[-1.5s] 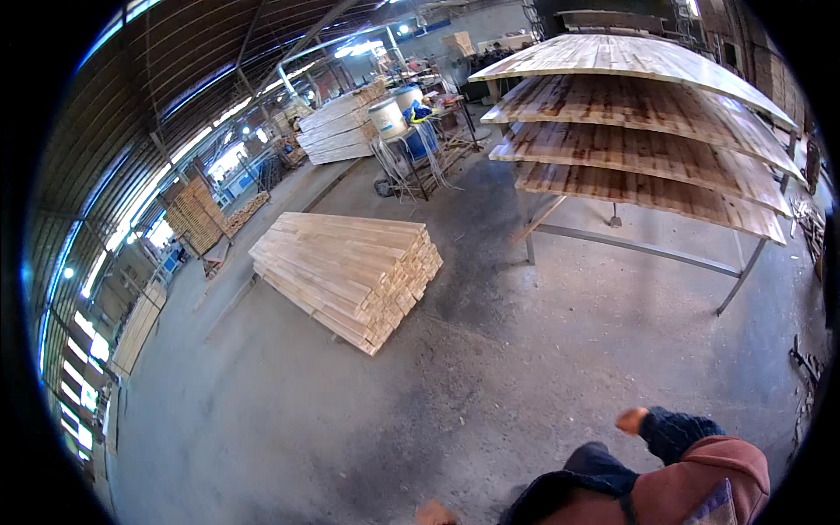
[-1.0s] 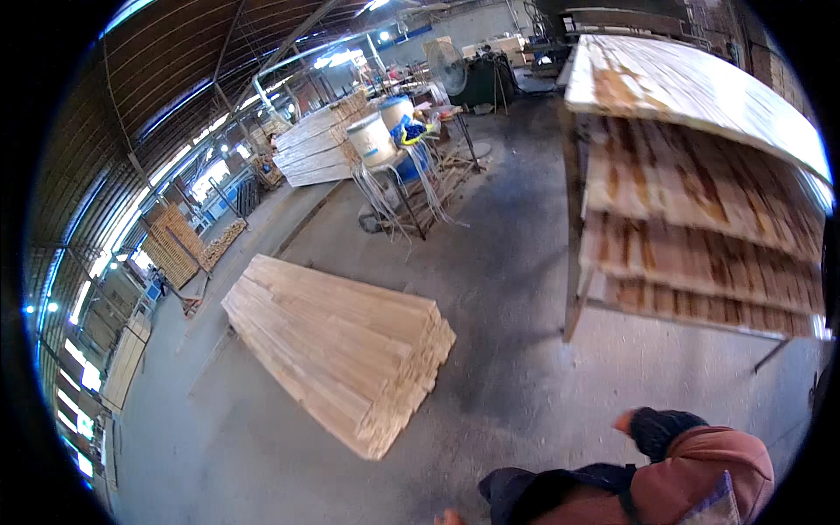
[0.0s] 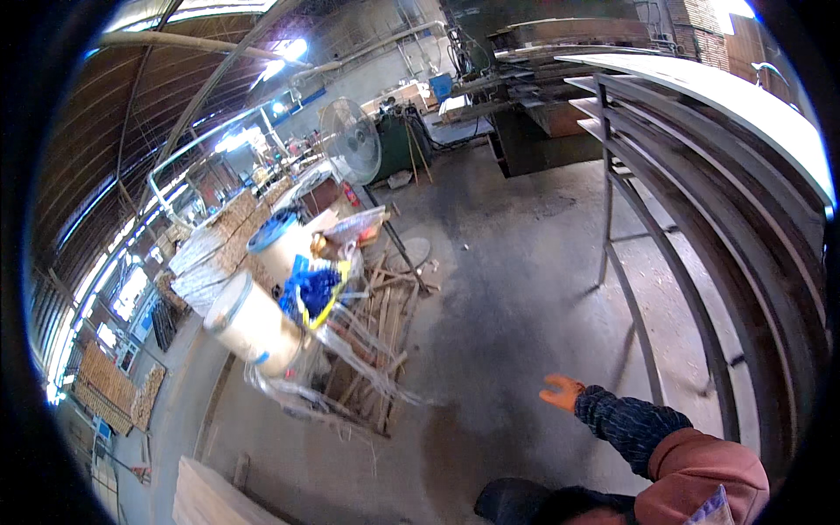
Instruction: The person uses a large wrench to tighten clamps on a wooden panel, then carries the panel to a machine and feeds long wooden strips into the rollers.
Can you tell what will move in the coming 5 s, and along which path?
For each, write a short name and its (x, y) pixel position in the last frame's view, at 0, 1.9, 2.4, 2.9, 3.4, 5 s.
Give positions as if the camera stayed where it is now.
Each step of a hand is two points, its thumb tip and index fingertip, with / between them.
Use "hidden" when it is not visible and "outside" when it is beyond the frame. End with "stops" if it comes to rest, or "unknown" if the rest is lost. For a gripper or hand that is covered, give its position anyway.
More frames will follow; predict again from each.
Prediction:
left hand: (458, 516)/(445, 521) (417, 204)/(419, 208) (409, 163)/(410, 164) (429, 156)/(429, 161) (438, 126)/(436, 129) (423, 108)/(419, 109)
right hand: (544, 394)/(552, 377) (456, 146)/(459, 149) (479, 165)/(482, 167) (469, 125)/(470, 126) (484, 132)/(485, 133) (450, 104)/(451, 105)

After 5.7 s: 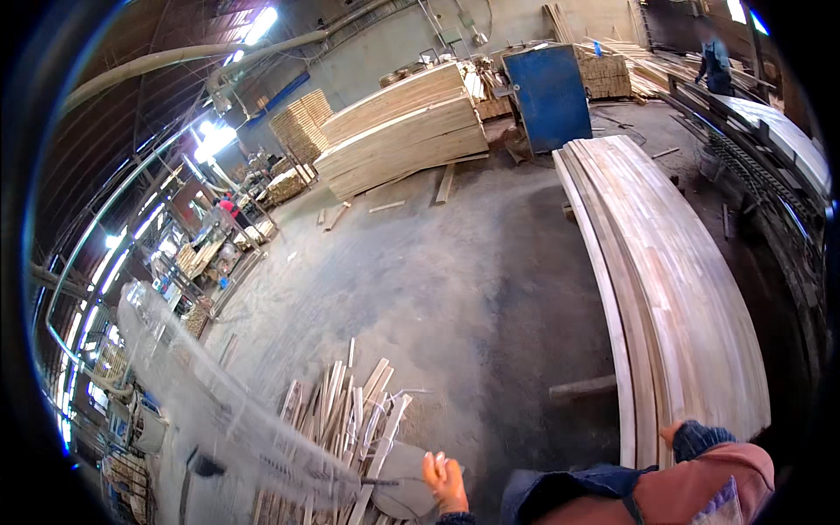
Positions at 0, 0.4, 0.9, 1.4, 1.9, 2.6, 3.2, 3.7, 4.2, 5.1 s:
bundle of long wooden strips: hidden hidden hidden (424, 103) (424, 103) (424, 103) (419, 104) (422, 97) (423, 96) (467, 97)
left hand: (451, 463)/(428, 455) (412, 321)/(400, 320) (424, 176)/(416, 164) (426, 164)/(429, 171) (425, 161)/(425, 165) (428, 111)/(425, 115) (429, 98)/(428, 107) (429, 96)/(431, 99) (435, 96)/(436, 98) (423, 111)/(426, 109)
right hand: (663, 445)/(664, 439) (556, 303)/(559, 308) (555, 229)/(555, 233) (525, 190)/(528, 191) (503, 137)/(504, 139) (466, 94)/(468, 95) (452, 97)/(459, 99) (449, 89)/(453, 94) (440, 97)/(441, 100) (473, 99)/(467, 93)

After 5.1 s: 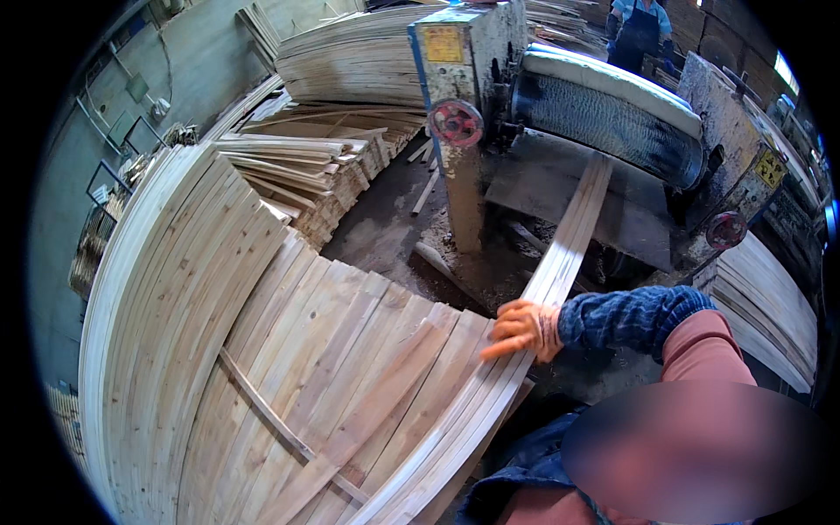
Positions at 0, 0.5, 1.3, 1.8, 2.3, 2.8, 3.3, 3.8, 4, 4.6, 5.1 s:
bundle of long wooden strips: (499, 374) (493, 383) (484, 398) (474, 415) (481, 402) (531, 311) (572, 246) (569, 207) (571, 175) hidden hidden
bundle of long wooden strips: hidden hidden hidden hidden hidden hidden hidden hidden (121, 282) (121, 282) (144, 235)
left hand: outside (468, 466)/(424, 434) (463, 463)/(416, 431) outside/(355, 516) (456, 489)/(402, 464) (483, 451)/(438, 424) (544, 405)/(495, 391) (453, 418)/(413, 426) (422, 403)/(382, 415) (365, 417)/(340, 435) (385, 432)/(352, 445)
right hand: (530, 360)/(481, 356) (528, 334)/(488, 344) (504, 375)/(463, 385) (542, 305)/(489, 305) (492, 410)/(442, 418) (508, 392)/(454, 404) (566, 329)/(518, 339) (553, 303)/(517, 287) (489, 267)/(474, 265) (273, 197)/(268, 206) (251, 205)/(250, 215)

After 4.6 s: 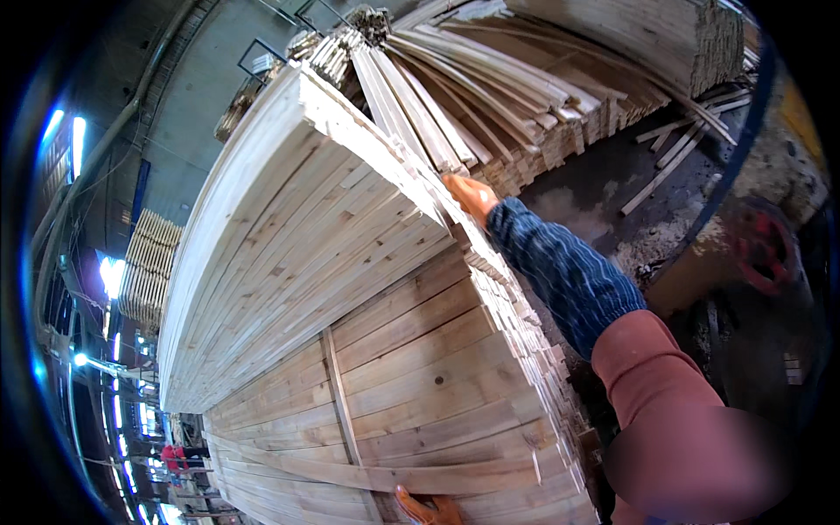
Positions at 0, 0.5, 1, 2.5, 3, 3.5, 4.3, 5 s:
bundle of long wooden strips: (243, 177) (250, 191) (262, 237) (215, 444) (237, 472) outside outside outside
left hand: (437, 486)/(406, 481) (446, 496)/(411, 494) (444, 496)/(410, 495) (210, 436)/(243, 431) (207, 439)/(226, 417) outside outside/(348, 519) outside
right hand: (449, 175)/(441, 177) (416, 171)/(414, 178) (437, 206)/(433, 218) (352, 459)/(385, 346) outside/(492, 465) outside/(303, 511) outside outside

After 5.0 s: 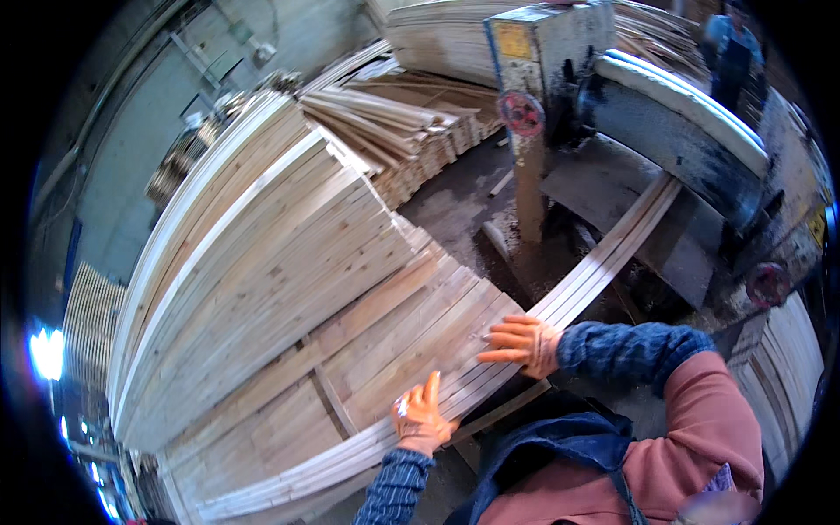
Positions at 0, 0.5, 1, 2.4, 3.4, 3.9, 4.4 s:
bundle of long wooden strips: (475, 383) (454, 384) (426, 417) (485, 358) hidden hidden hidden
bundle of long wooden strips: (217, 234) (217, 234) (217, 234) (204, 270) (226, 433) (242, 470) (294, 438)
left hand: (458, 421)/(434, 375) (396, 454)/(362, 416) (488, 398)/(454, 360) (439, 427)/(410, 384) (227, 429)/(235, 409) (360, 432)/(371, 414) (313, 464)/(287, 428)
right hand: (523, 362)/(480, 354) (582, 297)/(534, 293) (523, 357)/(476, 353) (359, 145)/(356, 135) (232, 375)/(252, 364) (327, 455)/(300, 425) (497, 377)/(449, 366)

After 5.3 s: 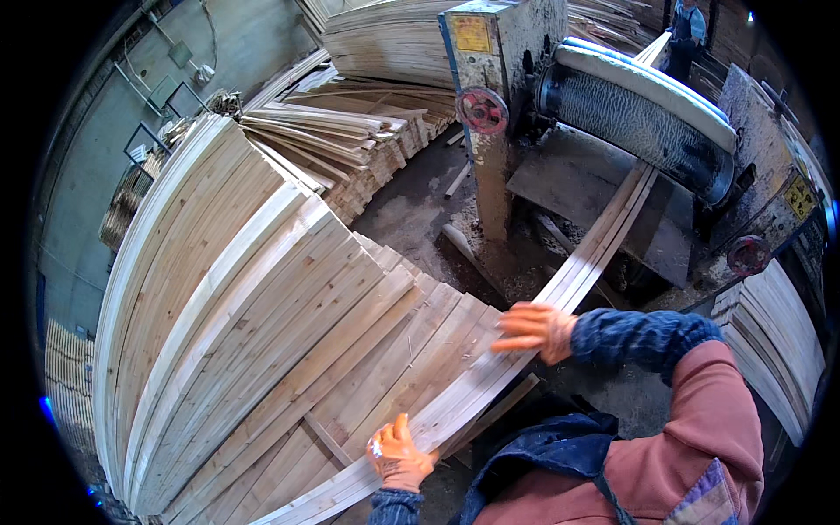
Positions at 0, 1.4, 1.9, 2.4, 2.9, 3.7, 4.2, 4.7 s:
bundle of long wooden strips: (483, 383) (398, 473) (377, 465) (377, 465) (377, 465) (377, 465) (377, 465) hidden
bundle of long wooden strips: (223, 315) (223, 315) (233, 332) (248, 364) (288, 456) (417, 452) (456, 374) (444, 389)
left hand: (436, 451)/(402, 416) (365, 511)/(327, 482) (383, 455)/(347, 421) (181, 405)/(198, 397) (329, 472)/(328, 447) (332, 519)/(305, 487) (398, 477)/(364, 438) (464, 417)/(425, 381)
right hand: (538, 343)/(494, 345) (568, 291)/(520, 270) (325, 197)/(336, 188) (348, 226)/(361, 204) (263, 499)/(253, 472) (487, 425)/(431, 415) (534, 324)/(488, 313) (508, 359)/(455, 356)

